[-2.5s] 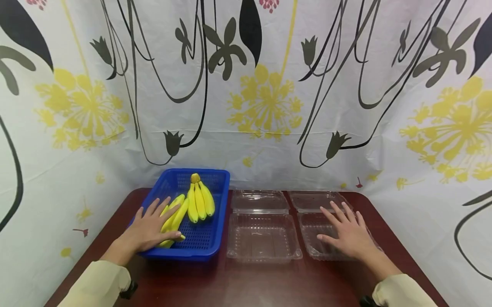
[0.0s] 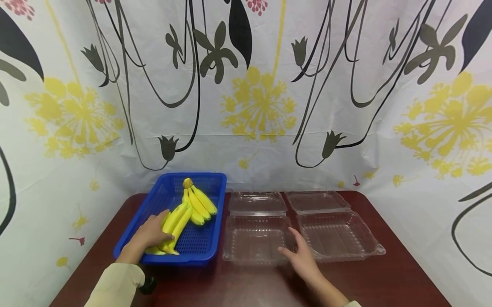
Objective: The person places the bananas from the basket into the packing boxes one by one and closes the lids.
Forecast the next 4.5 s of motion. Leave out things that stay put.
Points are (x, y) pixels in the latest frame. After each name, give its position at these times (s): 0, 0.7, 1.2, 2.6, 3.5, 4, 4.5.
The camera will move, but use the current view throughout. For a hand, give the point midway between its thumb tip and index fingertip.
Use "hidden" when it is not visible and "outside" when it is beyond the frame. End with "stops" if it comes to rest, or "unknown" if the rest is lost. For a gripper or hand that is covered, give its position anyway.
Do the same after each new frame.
large yellow banana bunch: (173, 229) (174, 227) (172, 225) (200, 202) (228, 205) (242, 207) (250, 211)
left hand: (175, 224) (176, 223) (173, 216) (203, 191) (231, 195) (246, 200) (252, 201)

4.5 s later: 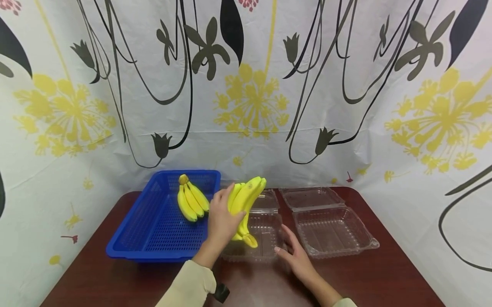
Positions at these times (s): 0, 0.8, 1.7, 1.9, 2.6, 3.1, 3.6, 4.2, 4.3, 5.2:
large yellow banana bunch: (242, 207) (249, 211) (253, 218) (253, 219) (250, 222) stops
left hand: (245, 197) (255, 204) (257, 211) (257, 213) (254, 216) (255, 216) (256, 221) (256, 220) (258, 220) (248, 225)

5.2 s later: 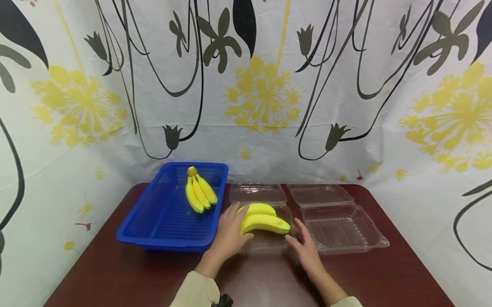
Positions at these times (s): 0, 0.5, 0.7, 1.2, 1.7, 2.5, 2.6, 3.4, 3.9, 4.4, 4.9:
left hand: (256, 219) (240, 226) (237, 227) (236, 231) stops
right hand: (295, 226) (298, 224) (295, 225) (296, 210) (295, 193) (296, 191) (297, 191) (302, 191) (304, 192) (303, 204) (293, 218)

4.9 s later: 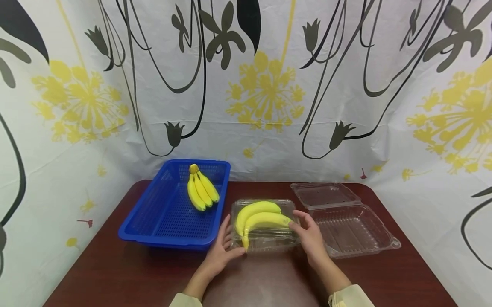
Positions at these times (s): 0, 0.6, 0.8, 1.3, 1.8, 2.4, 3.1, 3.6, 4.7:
large yellow banana bunch: (261, 218) (262, 214) (263, 212) (262, 212) (263, 213) (263, 213) (265, 210) stops
clear plastic clamshell box: (265, 224) (266, 219) (266, 218) (266, 218) (266, 218) (267, 219) (267, 216) stops
left hand: (240, 231) (241, 221) (242, 220) (242, 221) (241, 222) (243, 230) stops

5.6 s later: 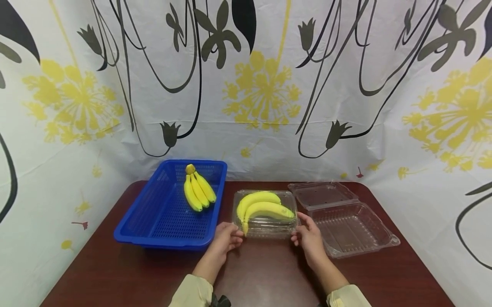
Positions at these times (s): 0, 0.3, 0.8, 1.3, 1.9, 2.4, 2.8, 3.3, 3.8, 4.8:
large yellow banana bunch: (261, 207) (262, 208) (261, 206) (259, 201) stops
clear plastic clamshell box: (265, 213) (265, 214) (263, 212) (262, 207) stops
left hand: (242, 229) (242, 228) (241, 226) (239, 221) (234, 214) (241, 217) (248, 209) (232, 195) (212, 184) (195, 180)
right hand: (302, 220) (301, 221) (300, 220) (299, 214) (296, 213) (291, 213) (285, 213) (296, 210) (319, 205) (354, 203)

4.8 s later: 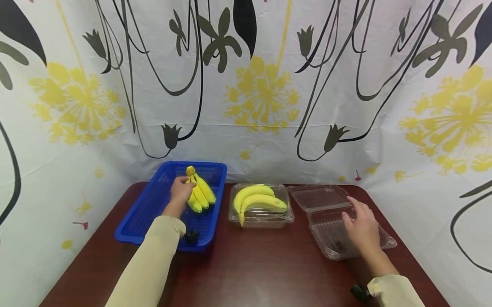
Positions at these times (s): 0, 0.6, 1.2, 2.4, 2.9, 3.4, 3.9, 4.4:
small yellow banana bunch: (199, 191) (199, 191) (200, 191) (204, 191) (194, 184) (191, 168) (206, 159) (232, 166)
clear plastic clamshell box: (342, 227) (340, 226) (336, 229) (329, 229) stops
left hand: (195, 181) (187, 188) (195, 191) (194, 199) (191, 194) (188, 178) (201, 169) (226, 173)
right hand: (351, 205) (364, 208) (364, 221) (364, 225) stops

